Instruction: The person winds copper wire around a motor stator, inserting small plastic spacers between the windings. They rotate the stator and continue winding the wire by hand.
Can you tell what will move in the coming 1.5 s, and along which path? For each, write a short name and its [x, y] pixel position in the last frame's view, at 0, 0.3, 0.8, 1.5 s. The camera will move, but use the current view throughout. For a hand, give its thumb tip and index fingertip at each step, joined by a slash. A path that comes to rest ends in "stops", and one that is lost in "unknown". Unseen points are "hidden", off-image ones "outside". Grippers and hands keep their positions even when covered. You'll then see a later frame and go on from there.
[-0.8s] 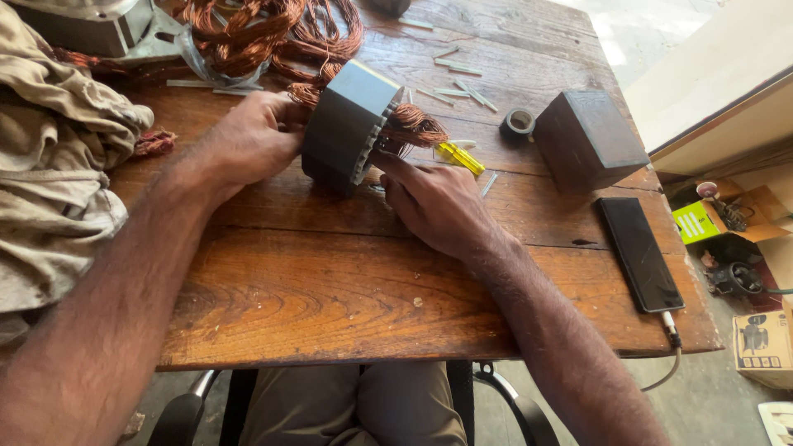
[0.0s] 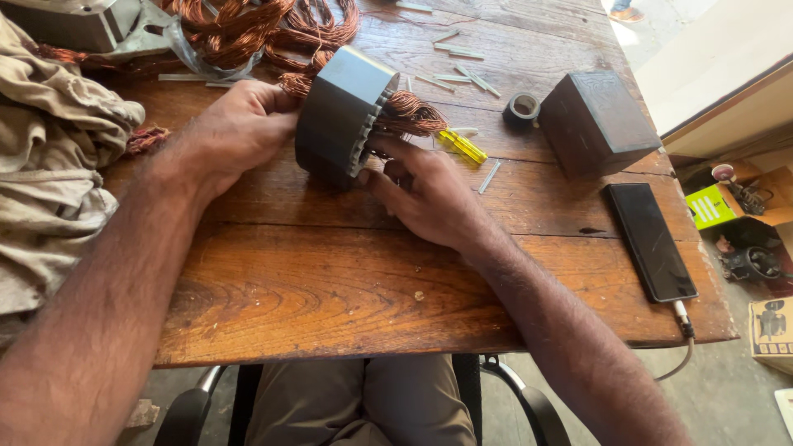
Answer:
left hand: [317, 118]/[320, 136] [322, 117]/[329, 114] [329, 86]/[311, 98] [336, 75]/[310, 97]
right hand: [369, 178]/[368, 138] [371, 173]/[366, 151] [373, 170]/[378, 150] [395, 167]/[404, 162]

